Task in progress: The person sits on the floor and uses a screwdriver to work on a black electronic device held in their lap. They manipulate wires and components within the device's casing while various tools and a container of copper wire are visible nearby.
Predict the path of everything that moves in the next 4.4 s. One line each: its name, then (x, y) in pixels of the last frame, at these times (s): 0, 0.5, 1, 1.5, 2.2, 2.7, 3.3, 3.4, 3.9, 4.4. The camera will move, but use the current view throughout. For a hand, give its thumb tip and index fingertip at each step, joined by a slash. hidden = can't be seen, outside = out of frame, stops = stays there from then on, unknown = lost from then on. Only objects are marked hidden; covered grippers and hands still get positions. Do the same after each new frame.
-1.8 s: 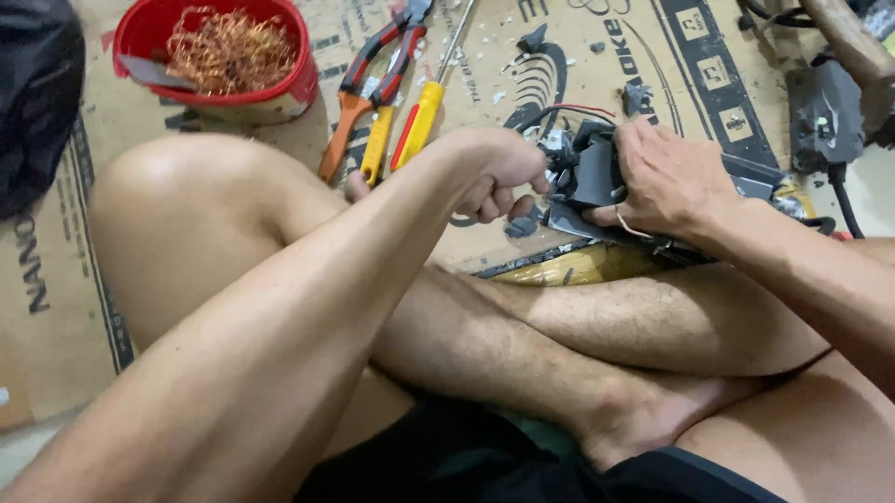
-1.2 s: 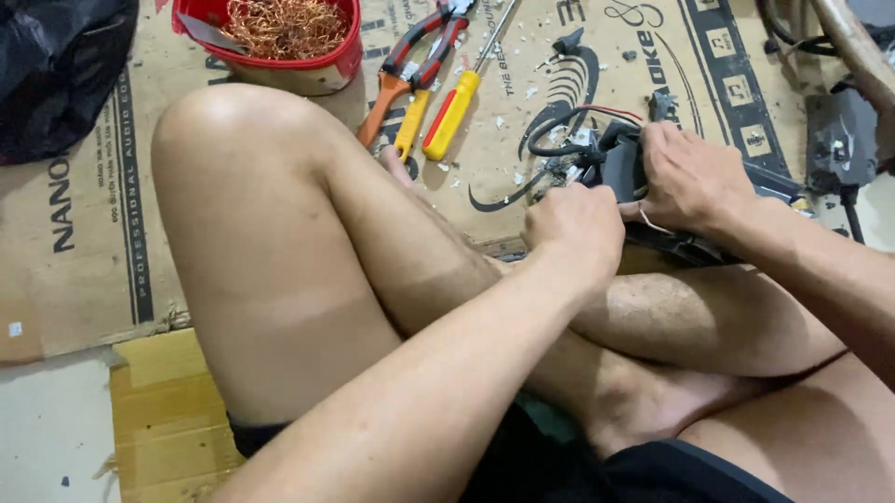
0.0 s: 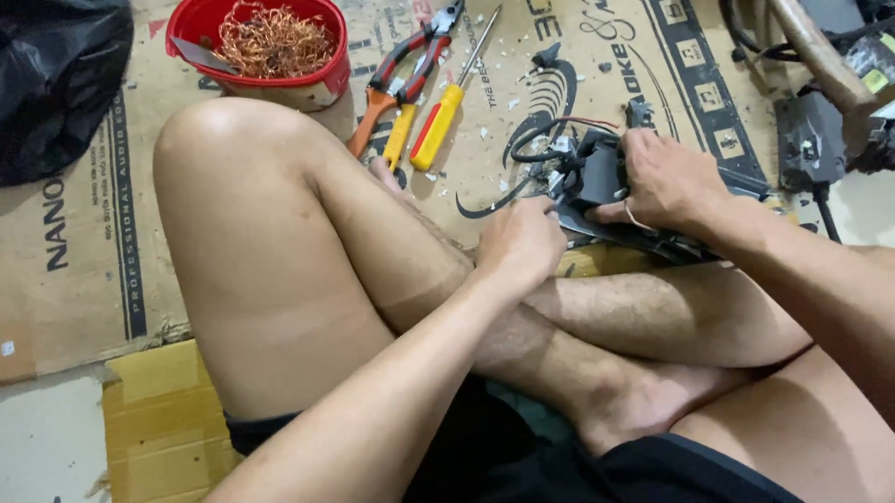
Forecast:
black electronic device with wires: (652, 196) (653, 197) (653, 198) (657, 196) (678, 181) (683, 188) (678, 176) (680, 174) (682, 175) (678, 183)
yellow and red screwdriver: (453, 94) (453, 94) (453, 94) (453, 94) (453, 94) (462, 97) (500, 205) (490, 190) (455, 92) (453, 108)
small screwdriver with taped handle: (555, 207) (555, 206) (554, 204) hidden hidden (474, 220) (474, 220) (474, 220) (474, 220) (492, 199)
left hand: (548, 212)/(556, 210) (554, 216)/(556, 216) (546, 213)/(555, 213) (552, 223)/(552, 232) (518, 222)/(512, 224) (468, 136)/(461, 137) (497, 220)/(477, 219) (477, 199)/(468, 196) (442, 135)/(421, 112) (463, 205)/(465, 205)
right hand: (597, 213)/(631, 156) (596, 211)/(632, 154) (596, 210)/(631, 154) (596, 214)/(637, 154) (619, 192)/(680, 136) (619, 199)/(676, 133) (615, 190)/(681, 120) (619, 192)/(683, 122) (605, 190)/(677, 118) (604, 204)/(669, 133)

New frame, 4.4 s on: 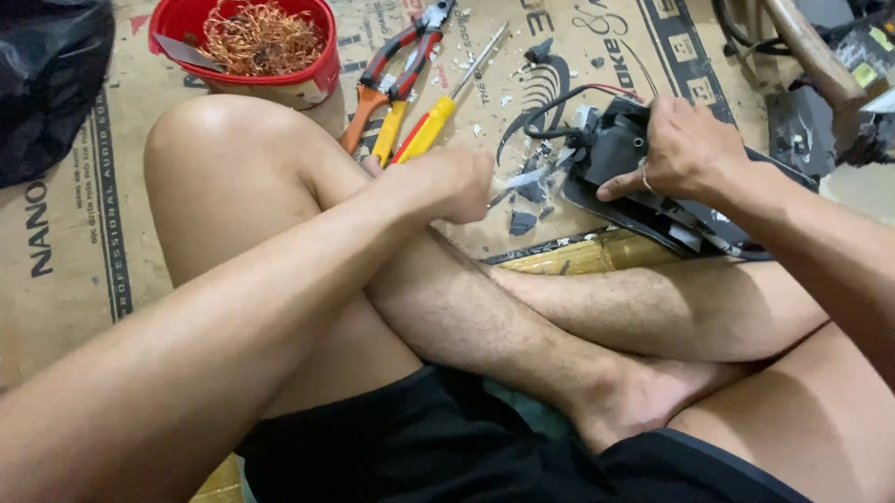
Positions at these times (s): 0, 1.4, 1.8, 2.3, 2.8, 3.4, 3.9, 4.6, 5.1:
black electronic device with wires: (674, 177) (679, 180) (677, 177) (680, 180) (693, 173) (701, 169) (690, 166) stops
yellow and red screwdriver: (445, 106) (445, 106) (445, 106) (445, 106) (445, 106) (465, 109) (508, 206) (539, 216) (541, 218)
small screwdriver with taped handle: (495, 191) hidden hidden (550, 189) (505, 180) (465, 172) stops
left hand: (460, 200)/(462, 200) (568, 179)/(558, 184) (603, 206)/(591, 217) (541, 205)/(545, 193) (513, 199)/(509, 195) (449, 135)/(441, 130) (499, 229)/(483, 223) (529, 242)/(526, 226) (526, 245)/(527, 226)
right hand: (601, 198)/(666, 127) (595, 197)/(647, 123) (628, 174)/(640, 129) (598, 198)/(651, 121) (622, 182)/(696, 114) (625, 177)/(691, 109) (621, 173)/(687, 111) (622, 171)/(688, 107) (622, 172)/(685, 104)

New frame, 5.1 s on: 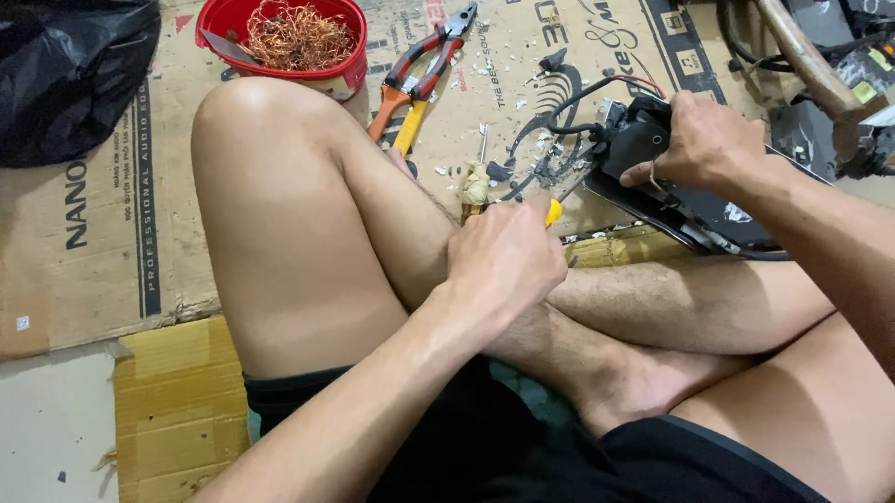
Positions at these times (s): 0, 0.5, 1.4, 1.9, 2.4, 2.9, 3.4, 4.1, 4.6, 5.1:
yellow and red screwdriver: (554, 210) (561, 213) (574, 198) (567, 214) (575, 219) (576, 198) (576, 200) (579, 188) (576, 209) (579, 223)
left hand: (537, 239)/(537, 225) (540, 250)/(541, 216) (561, 222)/(541, 212) (570, 224)/(575, 244) (570, 212)/(584, 232) (567, 222)/(548, 210) (558, 226)/(538, 205) (565, 242)/(564, 207) (559, 202)/(581, 216) (577, 222)/(585, 218)

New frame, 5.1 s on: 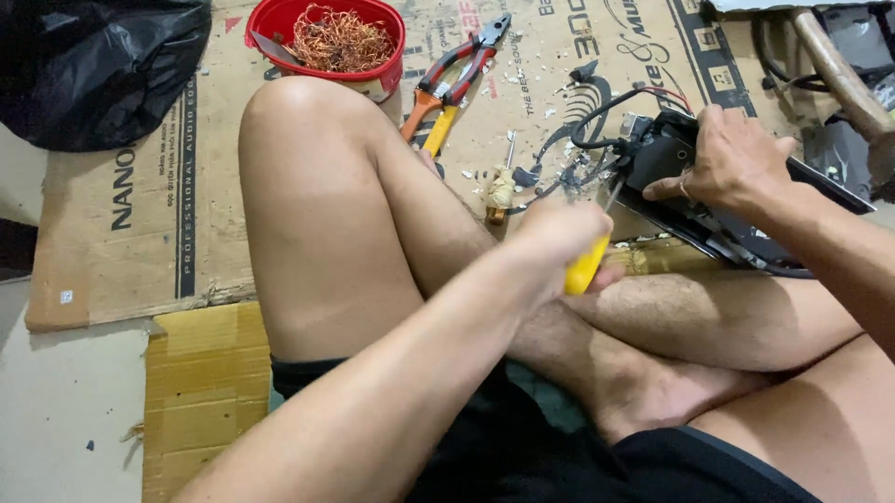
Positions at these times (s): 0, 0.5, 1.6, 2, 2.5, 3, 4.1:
yellow and red screwdriver: (598, 228) hidden (596, 223) (579, 218) (597, 198) (597, 213) (603, 195)
left hand: (597, 229)/(604, 225) (577, 215)/(575, 207) (627, 232)/(609, 253) (577, 227)/(569, 244) (578, 216)/(557, 209) (592, 207)/(604, 233) (580, 213)/(570, 214)

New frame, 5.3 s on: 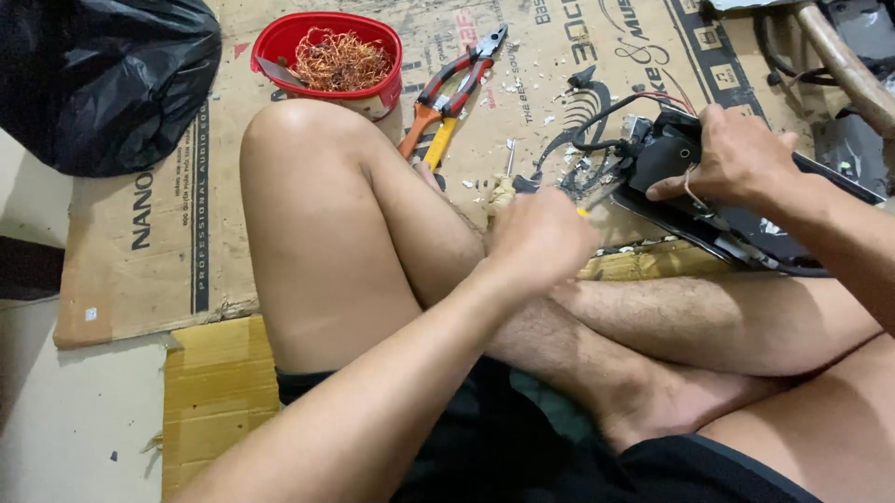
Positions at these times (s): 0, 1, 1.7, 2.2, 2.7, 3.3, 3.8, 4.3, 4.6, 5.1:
yellow and red screwdriver: (582, 212) (604, 202) (616, 206) (605, 227) (596, 220) (606, 230) (592, 239) (581, 217) (585, 207) (590, 217)
left hand: (580, 230)/(563, 240) (587, 219)/(571, 215) (596, 262)/(580, 222) (593, 225)/(614, 242) (578, 218)/(605, 232) (595, 227)/(615, 255) (599, 231)/(605, 261) (572, 232)/(564, 236) (567, 222)/(557, 233) (576, 234)/(569, 243)
right hand: (648, 198)/(711, 142) (651, 202)/(711, 152) (656, 200)/(717, 143) (658, 202)/(719, 148) (655, 200)/(714, 143) (652, 200)/(712, 142) (651, 203)/(708, 144) (663, 186)/(692, 138) (660, 196)/(694, 141) (662, 195)/(700, 139)

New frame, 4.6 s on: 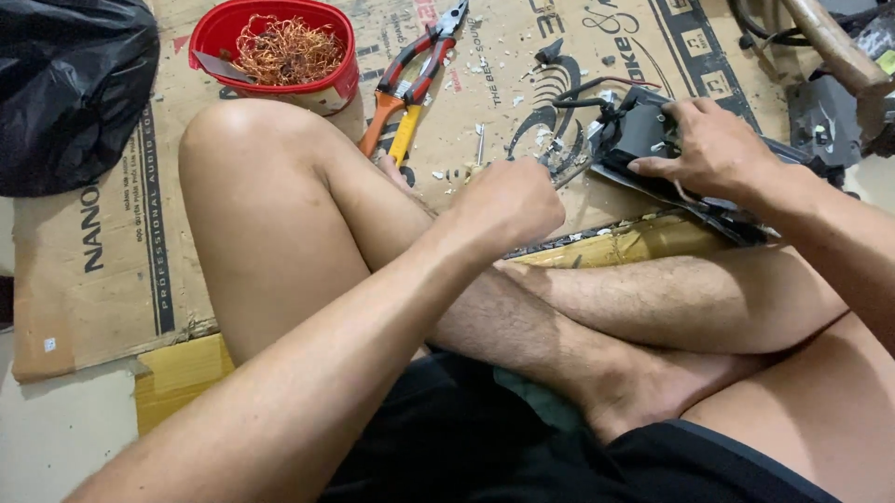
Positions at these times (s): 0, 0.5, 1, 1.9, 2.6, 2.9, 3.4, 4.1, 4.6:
black electronic device with wires: (688, 163) (692, 165) (689, 159) (712, 151) (705, 159) (705, 158) (712, 156) (718, 158) (703, 175)
yellow and red screwdriver: (557, 189) (562, 200) (582, 214) (589, 178) (584, 138) (589, 137) (574, 164) (569, 159) (540, 197)
left hand: (537, 207)/(529, 217) (547, 219)/(542, 228) (574, 240)/(576, 242) (575, 200)/(576, 203) (564, 144)/(554, 152) (570, 152)/(560, 172) (571, 178)/(560, 181) (560, 163)/(564, 180) (512, 215)/(509, 230)
right hand: (637, 168)/(670, 106) (639, 167)/(677, 103) (636, 161)/(681, 102) (654, 125)/(719, 87) (656, 137)/(711, 97) (655, 133)/(710, 101) (661, 133)/(718, 99) (667, 135)/(719, 94) (650, 185)/(704, 123)

